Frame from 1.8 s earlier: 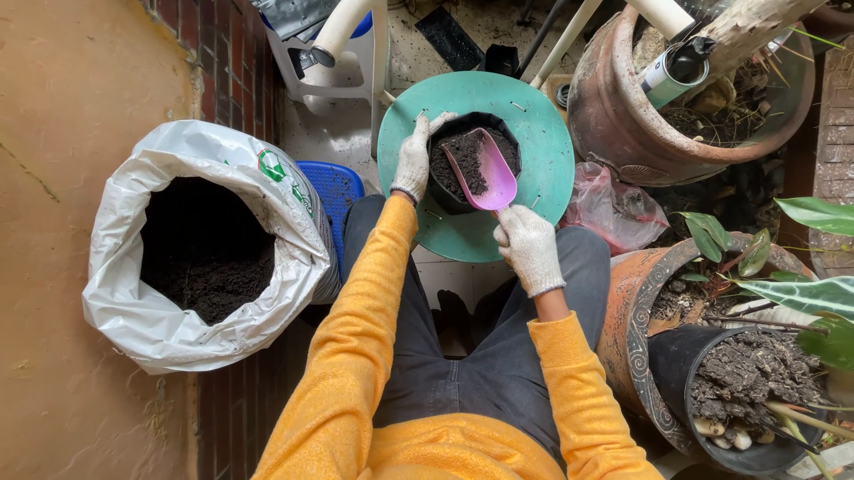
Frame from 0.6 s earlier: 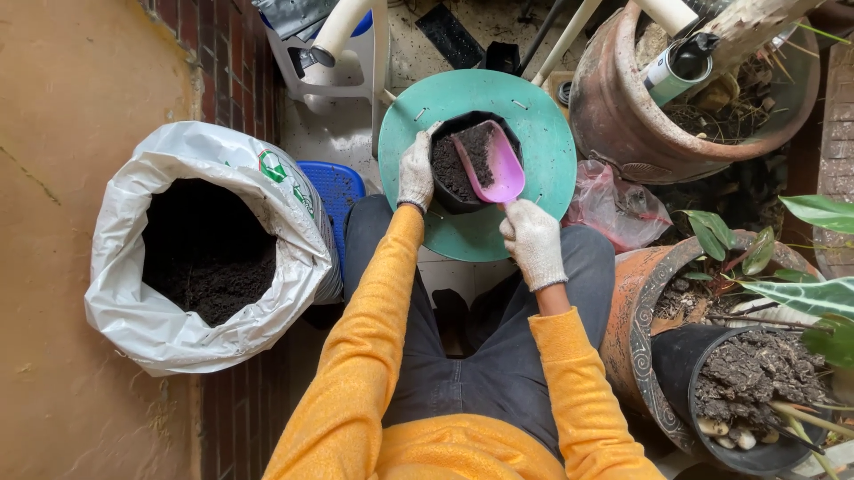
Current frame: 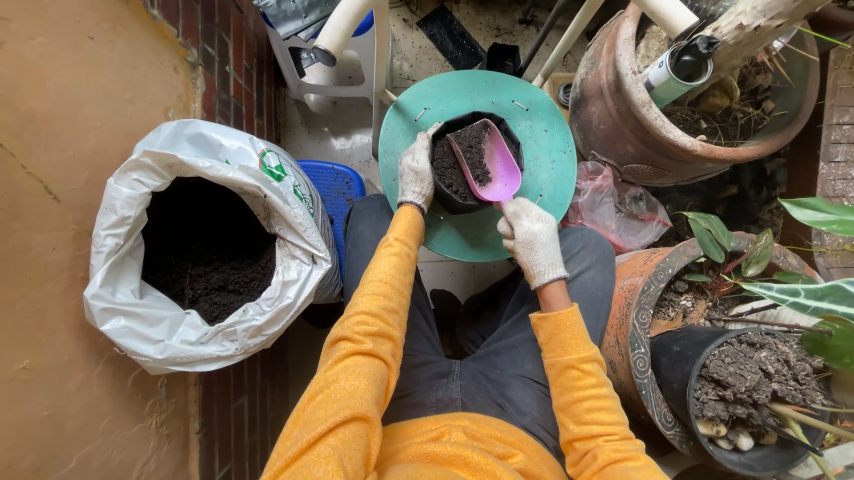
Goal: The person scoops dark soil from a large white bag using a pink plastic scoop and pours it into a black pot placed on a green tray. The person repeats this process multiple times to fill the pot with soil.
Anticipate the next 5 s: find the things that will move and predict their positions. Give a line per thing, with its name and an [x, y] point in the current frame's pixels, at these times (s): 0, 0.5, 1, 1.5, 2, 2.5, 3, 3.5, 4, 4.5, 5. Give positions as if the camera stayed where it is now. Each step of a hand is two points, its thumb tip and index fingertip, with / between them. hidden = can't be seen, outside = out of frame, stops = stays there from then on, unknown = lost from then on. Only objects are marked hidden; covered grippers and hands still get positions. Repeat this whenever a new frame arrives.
pink plastic scoop: [488, 167] [488, 168] [508, 153] [502, 164] [497, 156] [500, 151] [509, 156] [507, 160] [500, 158] stops
right hand: [516, 206]/[517, 217] [513, 216]/[514, 211] [601, 177]/[571, 177] [572, 159]/[550, 166] [563, 152]/[544, 161] [570, 144]/[545, 152] [582, 136]/[556, 145] [576, 135]/[550, 146] [568, 129]/[543, 141] stops

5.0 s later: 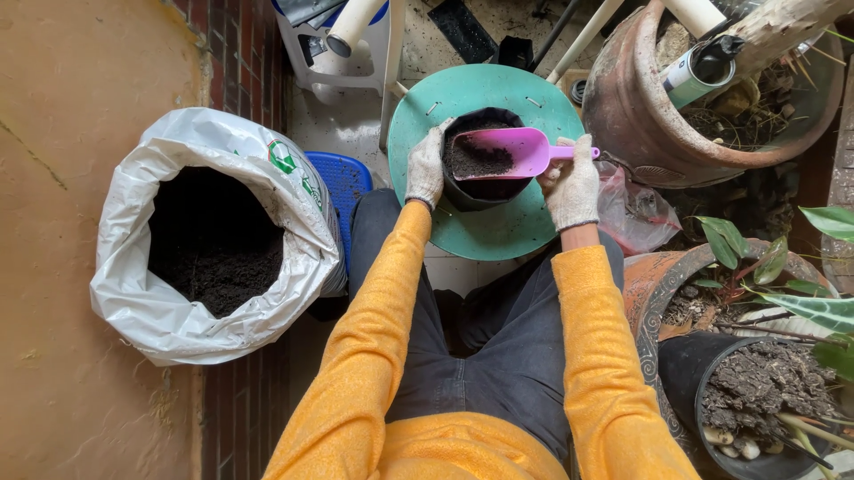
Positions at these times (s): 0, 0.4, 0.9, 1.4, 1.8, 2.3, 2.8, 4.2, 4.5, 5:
left hand: [443, 120]/[452, 117] [443, 122]/[452, 117] [443, 120]/[450, 117] [442, 148]/[442, 129] [446, 163]/[437, 141] [449, 135]/[463, 124] [446, 133]/[460, 128] stops

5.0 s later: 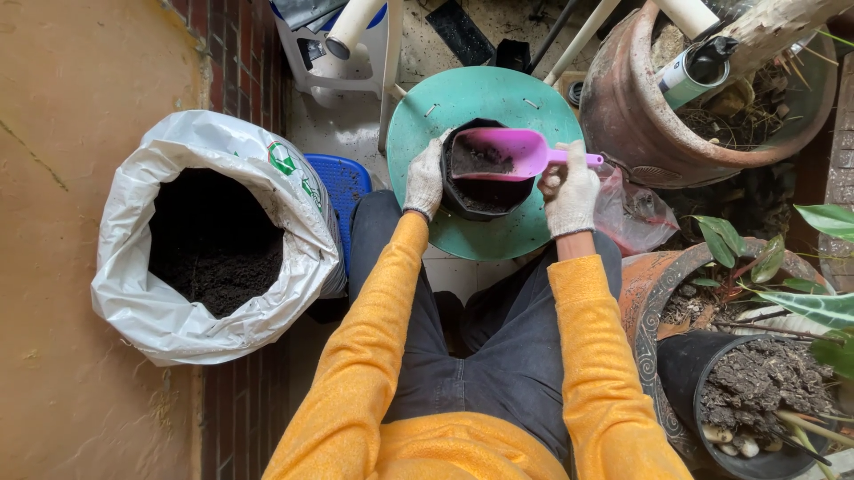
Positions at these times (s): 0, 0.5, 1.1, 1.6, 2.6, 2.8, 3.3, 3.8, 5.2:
left hand: [444, 138]/[455, 133] [441, 135]/[454, 131] [441, 137]/[452, 130] [443, 135]/[452, 131] [486, 130]/[486, 116] [496, 122]/[496, 117] [461, 107]/[460, 104] [442, 139]/[432, 126] [440, 142]/[442, 118]
right hand: [575, 139]/[559, 149] [576, 140]/[558, 151] [575, 149]/[563, 162] [570, 149]/[557, 161] [578, 165]/[559, 167] [574, 171]/[560, 172] [587, 164]/[574, 167] [590, 160]/[577, 164] [559, 154]/[547, 157]

